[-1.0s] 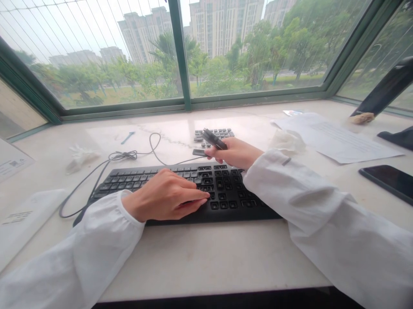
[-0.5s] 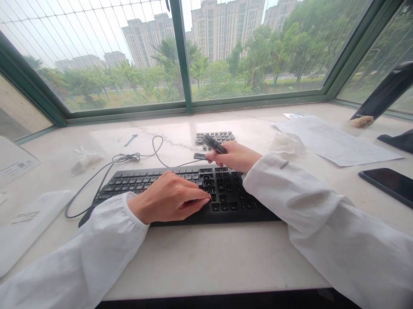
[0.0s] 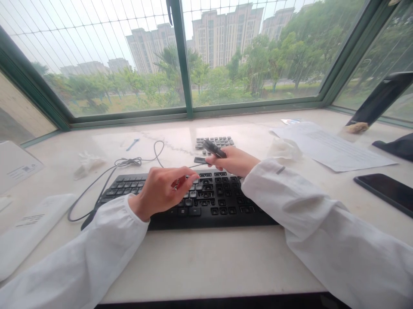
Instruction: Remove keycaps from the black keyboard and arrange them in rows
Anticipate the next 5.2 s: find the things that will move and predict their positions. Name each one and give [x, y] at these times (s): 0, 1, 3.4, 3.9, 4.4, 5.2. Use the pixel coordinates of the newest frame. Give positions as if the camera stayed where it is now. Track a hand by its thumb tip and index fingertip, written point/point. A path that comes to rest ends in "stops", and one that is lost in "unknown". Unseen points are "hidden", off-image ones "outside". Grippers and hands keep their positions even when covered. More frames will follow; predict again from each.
gray keycap puller tool: [215, 150] [223, 146] [226, 145] hidden hidden [226, 146]
long black keycap: [200, 160] [191, 168] [196, 150] stops
left hand: [195, 179]/[195, 180] [191, 172]/[190, 168] [193, 151]/[189, 149] [194, 153]/[190, 152] stops
right hand: [205, 161]/[212, 168] [218, 149]/[223, 157] [235, 150]/[235, 150] unknown

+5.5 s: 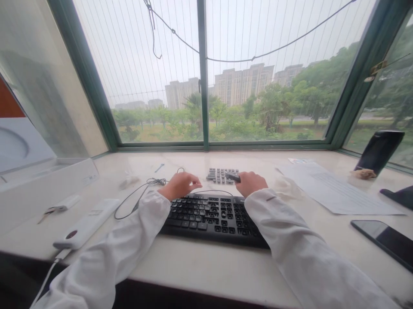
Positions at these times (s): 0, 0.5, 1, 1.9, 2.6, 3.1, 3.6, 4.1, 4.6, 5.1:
gray keycap puller tool: [234, 178] [229, 179] [233, 175] hidden [249, 169] [246, 170] [247, 167] [224, 171] [218, 171] [218, 172]
left hand: [202, 185]/[200, 186] [201, 192]/[197, 192] [203, 196]/[195, 195] [203, 187]/[200, 190] [203, 181]/[203, 183] [204, 180]/[205, 181] [203, 186]/[204, 187] [206, 198]/[206, 198] [205, 197]/[204, 198] [205, 198]/[203, 196]
right hand: [238, 182]/[240, 182] [230, 180]/[234, 185] [226, 174]/[231, 184] unknown

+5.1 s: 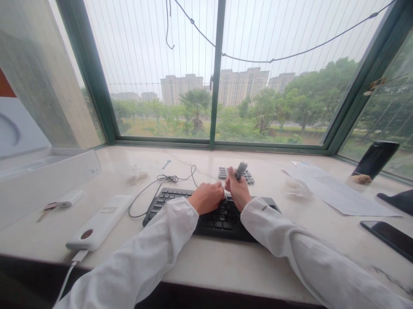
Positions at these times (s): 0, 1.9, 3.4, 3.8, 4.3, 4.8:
gray keycap puller tool: [240, 173] [238, 172] [238, 172] [236, 172] [235, 172] [231, 173]
right hand: [230, 168]/[231, 182] [227, 167]/[228, 181] [228, 167]/[230, 181] [227, 168]/[226, 182] [227, 167]/[227, 182] [220, 171]/[222, 186]

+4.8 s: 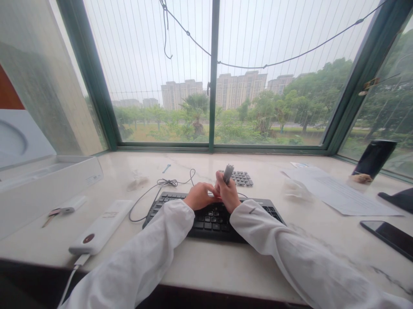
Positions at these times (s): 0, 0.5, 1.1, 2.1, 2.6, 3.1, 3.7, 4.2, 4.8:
gray keycap puller tool: [228, 175] [246, 173] [242, 172] [239, 174] [236, 174] [234, 175] [238, 175] [229, 177] [221, 190]
right hand: [217, 173]/[220, 188] [243, 162]/[237, 177] [233, 162]/[233, 176] [223, 169]/[230, 182] unknown

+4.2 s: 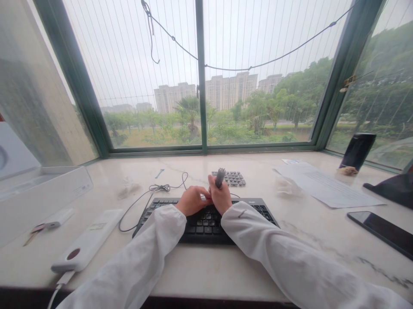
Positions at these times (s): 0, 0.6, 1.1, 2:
gray keycap puller tool: [220, 179] [211, 192] [244, 160] [221, 181]
left hand: [212, 201]/[213, 201] [207, 197]/[207, 200] [216, 201]/[213, 200] [213, 189]/[217, 188]
right hand: [210, 176]/[211, 190] [200, 186]/[207, 198] [230, 161]/[237, 171] [215, 191]/[215, 194]

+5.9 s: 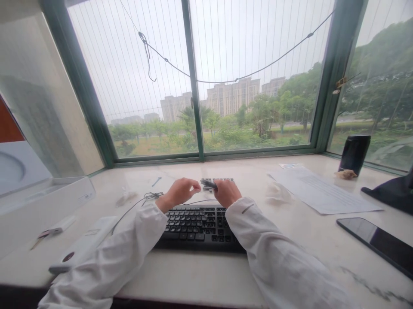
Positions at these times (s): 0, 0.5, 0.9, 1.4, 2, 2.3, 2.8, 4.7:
gray keycap puller tool: [210, 185] [223, 180] [221, 179] [216, 184] [217, 186] [215, 185] [213, 185] [204, 182]
left hand: [200, 189]/[200, 191] [205, 200]/[207, 208] [204, 201]/[205, 208] [203, 214]/[203, 212] [202, 213]/[203, 215] [199, 209]/[201, 208] stops
right hand: [214, 188]/[214, 191] [213, 170]/[213, 180] [211, 170]/[212, 181] [203, 179]/[207, 190] [204, 180]/[208, 192] [202, 181]/[205, 191] [200, 179]/[204, 189] [196, 181]/[199, 191]

